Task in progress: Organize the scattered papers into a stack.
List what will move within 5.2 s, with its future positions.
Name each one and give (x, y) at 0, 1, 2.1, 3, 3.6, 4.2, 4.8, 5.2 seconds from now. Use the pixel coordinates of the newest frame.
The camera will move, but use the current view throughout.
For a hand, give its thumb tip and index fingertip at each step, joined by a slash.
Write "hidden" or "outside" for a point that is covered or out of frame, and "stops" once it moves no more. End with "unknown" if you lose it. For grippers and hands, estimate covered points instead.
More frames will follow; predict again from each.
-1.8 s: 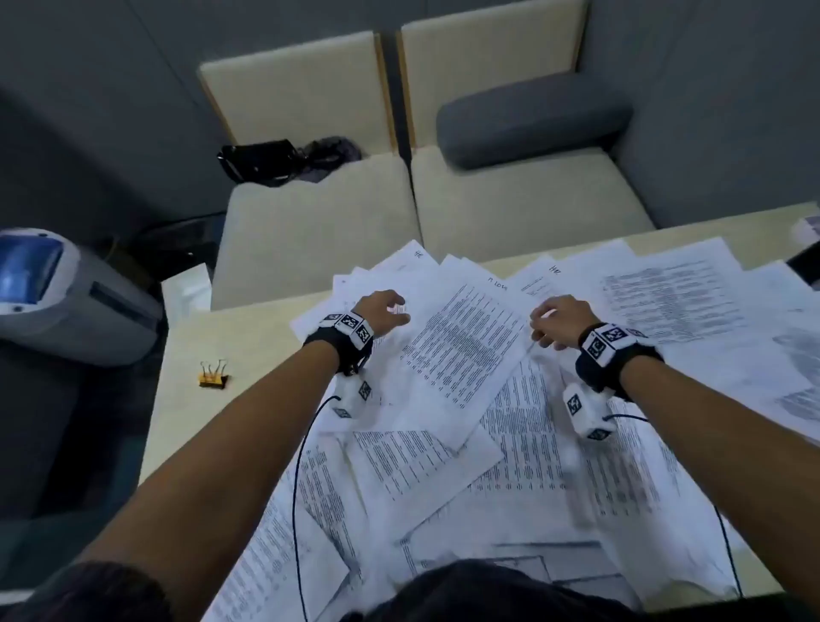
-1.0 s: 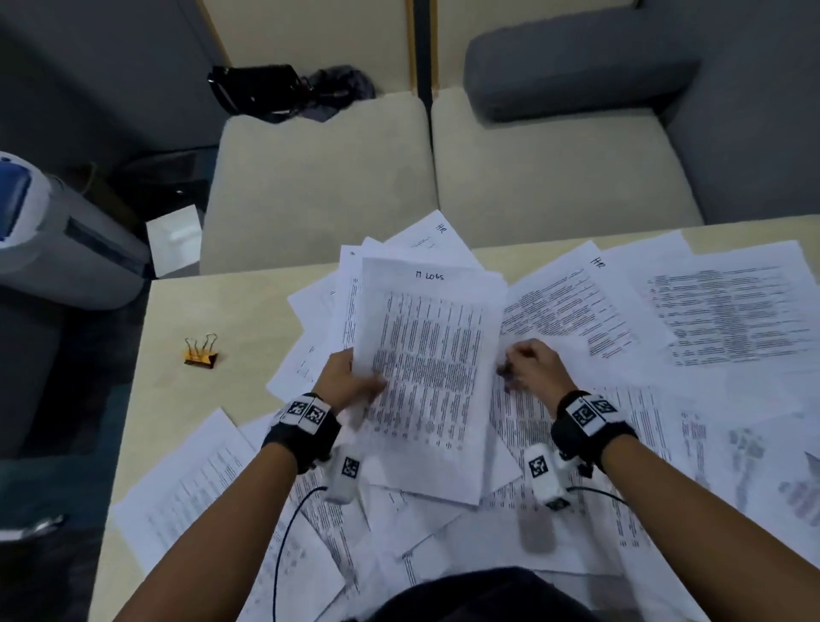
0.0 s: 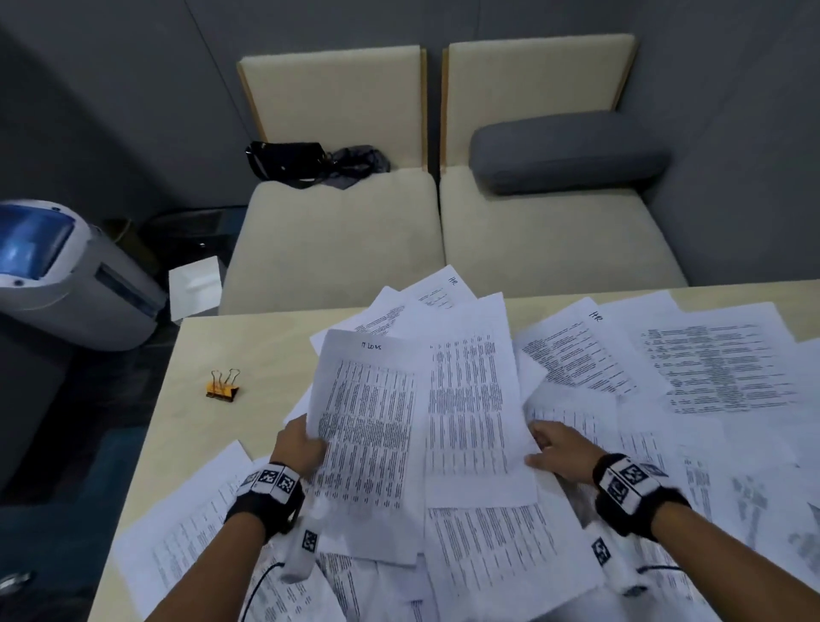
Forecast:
first stack of printed papers: (369, 439) (373, 409) (507, 361) (411, 457) (425, 480) (426, 453) (530, 471) (487, 472)
pair of printed sheets: (477, 423) (520, 358) hidden hidden hidden hidden hidden hidden
printed sheet: hidden hidden hidden (535, 481) (513, 491) (543, 422) hidden hidden
few printed sheets: hidden hidden hidden hidden (651, 504) (651, 504) (651, 504) (632, 513)
left hand: (316, 444)/(320, 440) (339, 441)/(345, 426) (461, 370)/(450, 339) (364, 418)/(361, 433) (387, 438)/(377, 439) (411, 423)/(401, 423) (491, 460)/(487, 447) (433, 457)/(434, 449)
right hand: (523, 459)/(521, 448) (580, 408)/(582, 356) (533, 373)/(548, 341) (592, 491)/(609, 485) (539, 473)/(546, 481) (620, 389)/(624, 375) (579, 461)/(583, 449) (675, 522)/(726, 494)

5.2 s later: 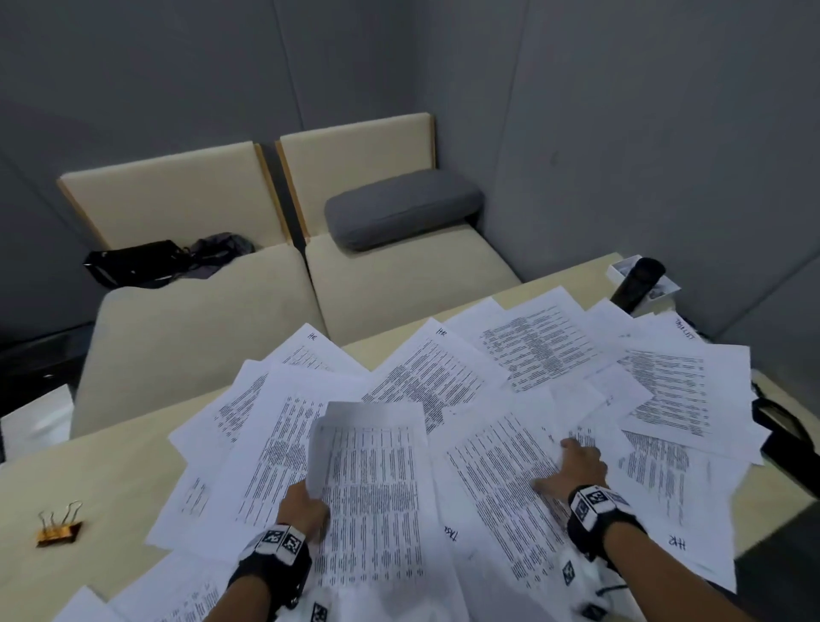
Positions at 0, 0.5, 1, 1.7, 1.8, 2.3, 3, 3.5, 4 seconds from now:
first stack of printed papers: (374, 507) (362, 510) (398, 460) (378, 395) (380, 394) (308, 448) (320, 459) (334, 474) (318, 481)
few printed sheets: (510, 494) (519, 402) hidden hidden hidden hidden hidden hidden hidden
printed sheet marked HR: (433, 378) (433, 378) (433, 378) (433, 378) (433, 378) (433, 378) (398, 335) (377, 390) (387, 446)
left hand: (319, 514)/(320, 505) (305, 507)/(308, 502) (339, 440)/(343, 448) (346, 413)/(352, 418) (336, 417)/(341, 430) (248, 453)/(252, 463) (280, 466)/(273, 464) (280, 478)/(282, 470) (278, 489)/(282, 488)
right hand: (534, 486)/(565, 446) (548, 385)/(553, 385) (422, 448)/(451, 432) (403, 445)/(409, 421) (428, 464)/(424, 441) (479, 433)/(483, 429) (462, 354)/(466, 351) (445, 399)/(449, 388) (451, 423)/(457, 410)

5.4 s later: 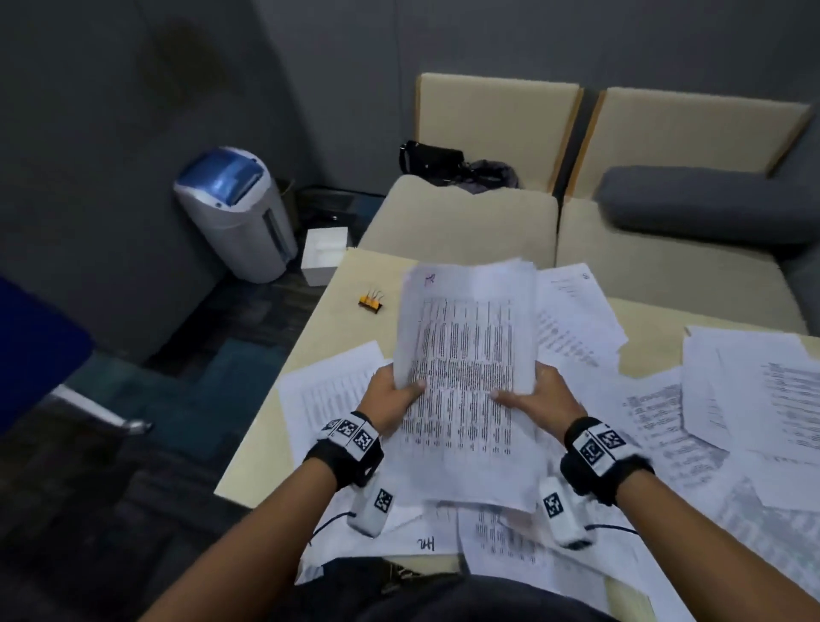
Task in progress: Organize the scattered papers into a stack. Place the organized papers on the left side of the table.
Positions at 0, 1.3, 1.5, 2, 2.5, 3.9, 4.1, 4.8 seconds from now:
first stack of printed papers: (466, 378) (372, 386) (375, 322) (402, 353) (374, 386) (322, 361) stops
second stack of printed papers: hidden hidden hidden hidden (516, 330) (541, 328) (547, 328) (552, 337)
left hand: (423, 382)/(417, 388) (334, 395)/(322, 382) (321, 334)/(318, 313) (353, 350)/(352, 332) (334, 361)/(328, 358) (520, 295)/(499, 261) (528, 295)/(512, 263) (513, 321)/(497, 301)
right hand: (488, 396)/(497, 372) (385, 395)/(388, 381) (388, 343)/(391, 315) (412, 365)/(419, 344) (451, 409)/(448, 390) (625, 366)/(621, 358) (620, 366)/(612, 359) (578, 389)/(592, 364)

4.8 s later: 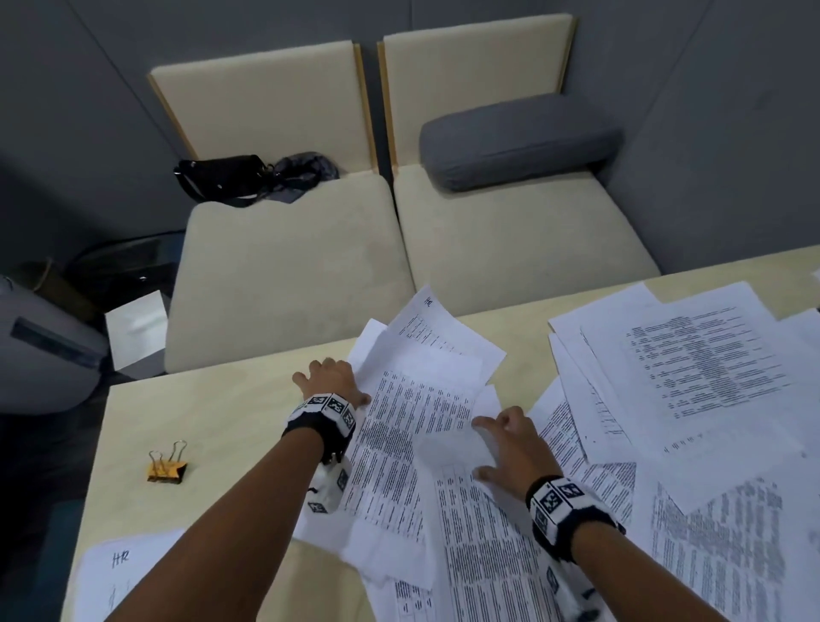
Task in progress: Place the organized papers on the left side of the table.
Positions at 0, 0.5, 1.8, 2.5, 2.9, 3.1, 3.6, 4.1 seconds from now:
second stack of printed papers: (410, 449) (413, 462) (407, 483) (432, 537) (489, 563) (460, 557) (507, 576) (478, 567)
left hand: (370, 399)/(342, 377) (369, 424)/(347, 401) (318, 432)/(312, 405) (349, 464)/(321, 402) (407, 444)/(393, 420) (408, 452)/(386, 406) (428, 482)/(405, 416) (370, 363)/(374, 389)
right hand: (469, 471)/(474, 423) (464, 443)/(470, 425) (441, 428)/(488, 384) (473, 441)/(509, 380) (508, 425)/(539, 384) (505, 444)/(522, 397) (520, 458)/(547, 431) (491, 440)/(500, 418)

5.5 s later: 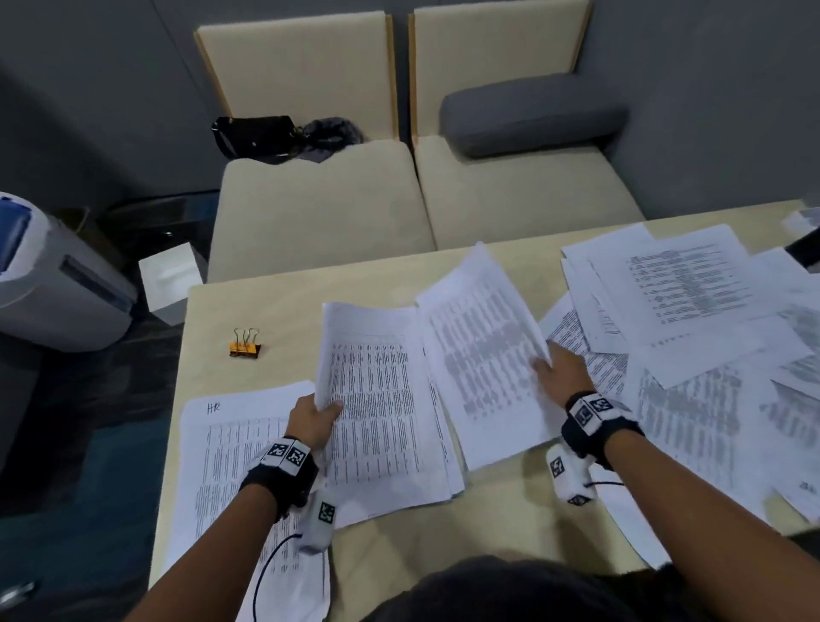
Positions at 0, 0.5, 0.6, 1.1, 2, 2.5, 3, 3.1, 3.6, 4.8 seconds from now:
second stack of printed papers: (378, 410) (456, 414) (467, 411) (509, 351) (496, 378) (487, 390) (464, 429) (471, 430) (504, 315) (473, 343)
printed table sheet: hidden (700, 432) (700, 432) (700, 432) (644, 374) (551, 423) (522, 389) (512, 402) hidden hidden
left hand: (340, 402)/(332, 414) (427, 396)/(412, 401) (430, 403)/(416, 403) (472, 350)/(470, 358) (483, 383)/(480, 386) (465, 403)/(456, 395) (427, 393)/(424, 393) (445, 387)/(427, 389) (457, 318)/(454, 310) (431, 321)/(420, 335)
right hand: (533, 355)/(534, 358) (500, 437)/(514, 403) (511, 424)/(519, 399) (659, 342)/(672, 318) (583, 383)/(556, 370) (563, 380)/(555, 337) (589, 353)/(601, 371) (570, 369)/(583, 387) (552, 318)/(553, 290) (654, 371)/(652, 351)

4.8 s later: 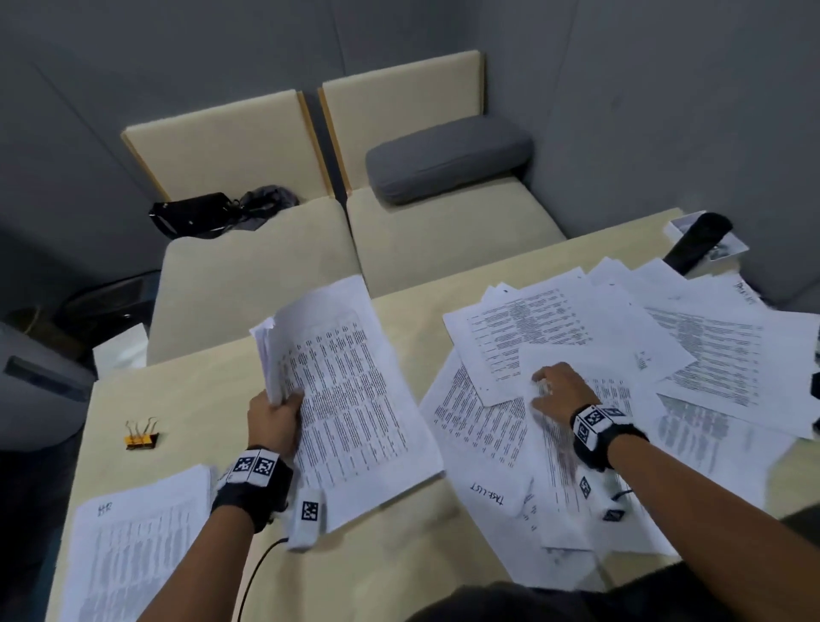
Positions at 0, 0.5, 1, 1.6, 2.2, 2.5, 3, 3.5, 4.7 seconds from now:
second stack of printed papers: (348, 404) (388, 456) (384, 457) (373, 466) (374, 449) (398, 472) (391, 498) (361, 466) (336, 360)
small bunch of printed sheets: (589, 430) (589, 430) (589, 430) (589, 430) (585, 435) (505, 407) (454, 400) (487, 366) hidden
left hand: (299, 390)/(294, 404) (349, 435)/(341, 445) (344, 441)/(336, 444) (339, 438)/(332, 447) (335, 412)/(327, 426) (360, 426)/(354, 435) (353, 445)/(346, 452) (323, 437)/(315, 443) (298, 353)/(286, 325)
right hand: (535, 403)/(535, 382) (491, 394)/(489, 389) (464, 412)/(450, 417) (444, 503)/(428, 495) (597, 430)/(677, 427) (558, 430)/(573, 435) (494, 405)/(516, 400) (523, 360)/(536, 339) (371, 347)/(375, 309)

